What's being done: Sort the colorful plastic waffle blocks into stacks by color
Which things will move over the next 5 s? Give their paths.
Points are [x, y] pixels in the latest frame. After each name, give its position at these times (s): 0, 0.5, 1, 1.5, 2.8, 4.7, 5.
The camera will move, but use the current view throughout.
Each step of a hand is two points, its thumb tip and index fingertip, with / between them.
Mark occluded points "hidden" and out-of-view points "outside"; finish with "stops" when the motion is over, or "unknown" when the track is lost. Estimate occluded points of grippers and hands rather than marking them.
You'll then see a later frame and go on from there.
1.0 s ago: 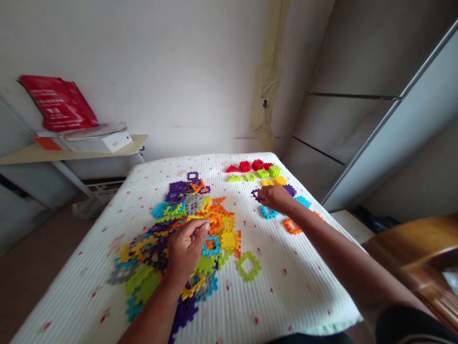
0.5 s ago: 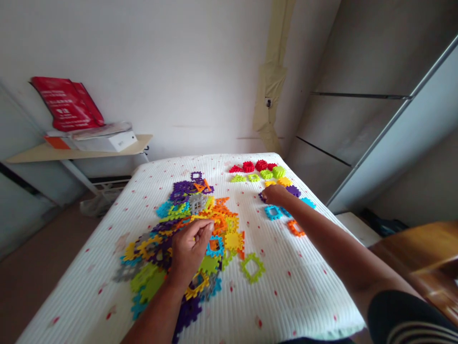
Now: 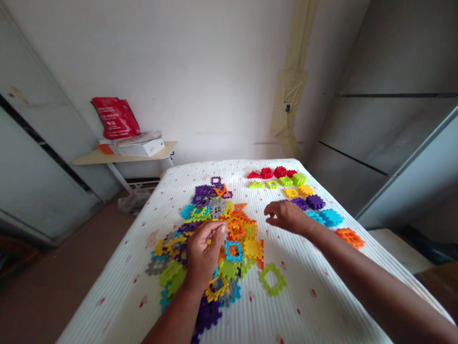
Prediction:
pile of mixed-color waffle blocks: [206, 244] [208, 248] [205, 236] [201, 223] [206, 229] stops
lime green square frame block: [272, 279] [268, 283] hidden hidden [249, 240] stops
blue square frame block: [234, 251] [234, 251] [231, 245] [228, 233] [230, 233] [270, 242] [267, 244]
left hand: [222, 228]/[225, 227] [200, 310]/[205, 267] [209, 305]/[208, 256] [208, 284]/[207, 243] [160, 240]/[161, 233] [149, 240]/[150, 236] [150, 241]/[150, 237]
right hand: [270, 220]/[266, 216] [271, 322]/[259, 266] [234, 285]/[230, 235] [231, 264]/[227, 224] [243, 218]/[240, 207] [272, 248]/[269, 233] [265, 256]/[267, 241]

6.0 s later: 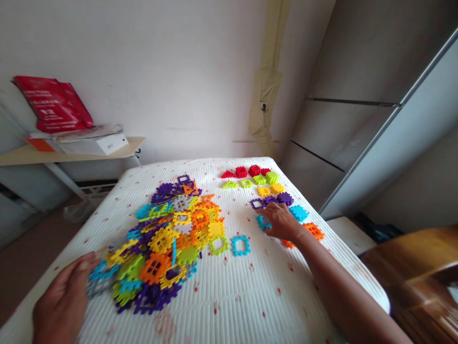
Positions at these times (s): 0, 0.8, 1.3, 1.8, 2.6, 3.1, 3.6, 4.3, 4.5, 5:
blue square frame block: [240, 246] [238, 248] [265, 221] stops
blue square frame block: [102, 272] [102, 272] [102, 272] [102, 272] [93, 275] [90, 268] [113, 252] [197, 254] [201, 257] [227, 235]
left hand: [88, 264]/[91, 258] [88, 264]/[90, 258] [88, 262]/[92, 257] [88, 262]/[93, 257] [110, 271]/[104, 262] [103, 270]/[93, 254] [105, 264]/[107, 247] [189, 241]/[197, 254] [194, 243]/[199, 259] [194, 247]/[204, 245]
right hand: [268, 229]/[257, 213] [241, 257]/[237, 247] [267, 227]/[258, 214] [266, 225]/[258, 218] [227, 261]/[225, 263] [229, 259]/[225, 260] [229, 252]/[222, 250] [205, 270]/[202, 241] [203, 272]/[201, 245] [231, 244]/[222, 225]

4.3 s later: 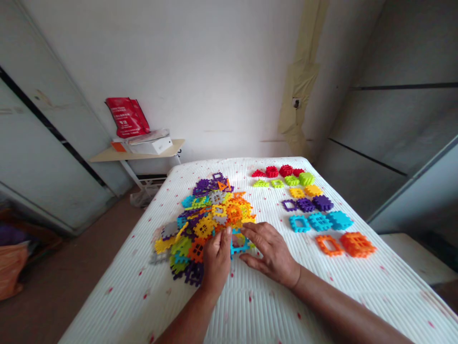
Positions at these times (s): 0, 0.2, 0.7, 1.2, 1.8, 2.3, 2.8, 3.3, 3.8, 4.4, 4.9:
blue square frame block: [238, 242] [241, 245] [263, 229] [300, 223] stops
blue square frame block: [214, 238] [214, 238] [214, 238] [214, 238] [214, 238] [214, 238] [214, 238] [213, 235] [208, 221] [226, 229] [243, 241]
left hand: [229, 230]/[235, 243] [232, 232]/[236, 247] [233, 236]/[239, 237] [234, 237]/[240, 241] [234, 238]/[240, 242] [242, 251]/[251, 250] [216, 239]/[207, 247] [204, 233]/[204, 241] [196, 225]/[199, 228] [213, 226]/[213, 238] [233, 235]/[232, 245]
right hand: [243, 258]/[241, 232] [242, 260]/[239, 235] [266, 240]/[257, 220] [303, 230]/[293, 215] [305, 229]/[294, 216] [296, 221]/[289, 211] [272, 231]/[268, 232] [270, 232]/[266, 234] [268, 234]/[264, 237] [251, 247]/[241, 237] [242, 260]/[241, 229]

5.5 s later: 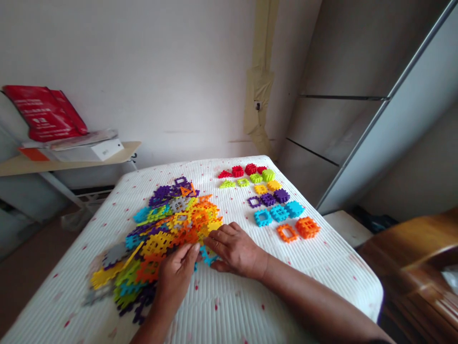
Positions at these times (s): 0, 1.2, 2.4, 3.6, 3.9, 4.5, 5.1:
blue square frame block: [209, 252] [263, 216] stops
blue window-grid waffle block: [128, 290] [128, 290] [128, 290] [136, 274] [141, 262] [151, 247] [223, 240]
left hand: [199, 246]/[200, 254] [195, 247]/[197, 248] [115, 274]/[114, 283] [140, 275]/[147, 263] [131, 264]/[139, 253] [139, 260]/[142, 251] [213, 250]/[215, 242]
right hand: [209, 267]/[203, 242] [265, 224]/[257, 211] [255, 216]/[250, 208] [244, 222]/[241, 220] [241, 225]/[238, 223] [231, 235]/[228, 235] [221, 258]/[217, 232]

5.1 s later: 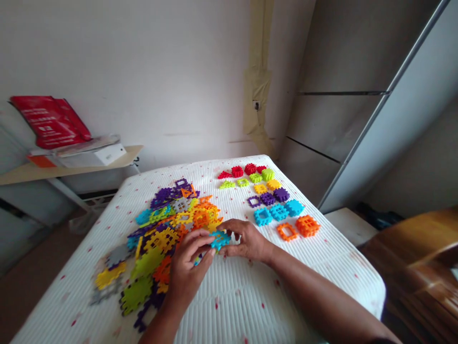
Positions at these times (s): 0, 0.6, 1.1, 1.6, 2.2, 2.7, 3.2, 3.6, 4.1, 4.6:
blue window-grid waffle block: [220, 240] [219, 243] [220, 249] [278, 209] [278, 211] stops
left hand: [212, 250]/[213, 242] [207, 243]/[208, 248] [214, 247]/[213, 261] [214, 249]/[216, 254] [213, 251]/[216, 256] [211, 252]/[214, 256] [140, 251]/[144, 253] [162, 246]/[164, 249] [170, 244]/[171, 248] [173, 244]/[173, 248]
right hand: [220, 257]/[216, 232] [222, 260]/[213, 232] [215, 268]/[209, 238] [283, 217]/[272, 204] [283, 218]/[270, 206] [281, 216]/[271, 205] [247, 220]/[242, 220] [199, 277]/[206, 279] [190, 272]/[194, 273] [191, 270]/[192, 266]

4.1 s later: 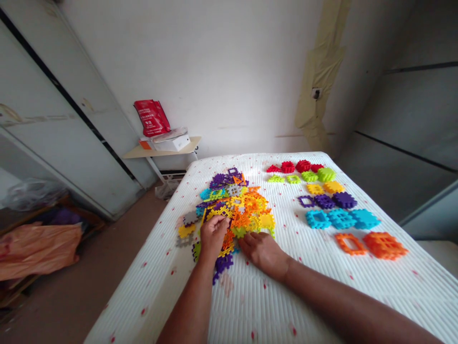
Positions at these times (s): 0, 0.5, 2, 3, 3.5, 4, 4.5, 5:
blue square frame block: [237, 248] [238, 247] [256, 230] [257, 232] [322, 215] [320, 216] stops
left hand: [229, 220]/[229, 223] [231, 220]/[231, 223] [248, 232]/[247, 225] [249, 227]/[247, 236] [250, 228]/[249, 231] [251, 229]/[250, 232] [250, 229]/[250, 233] [222, 210]/[221, 201]
right hand: [242, 248]/[245, 250] [242, 246]/[243, 243] [256, 228]/[255, 226] [251, 243]/[249, 220] [321, 222]/[311, 204] [319, 223]/[309, 208] [320, 224]/[310, 210] [305, 218]/[296, 206]

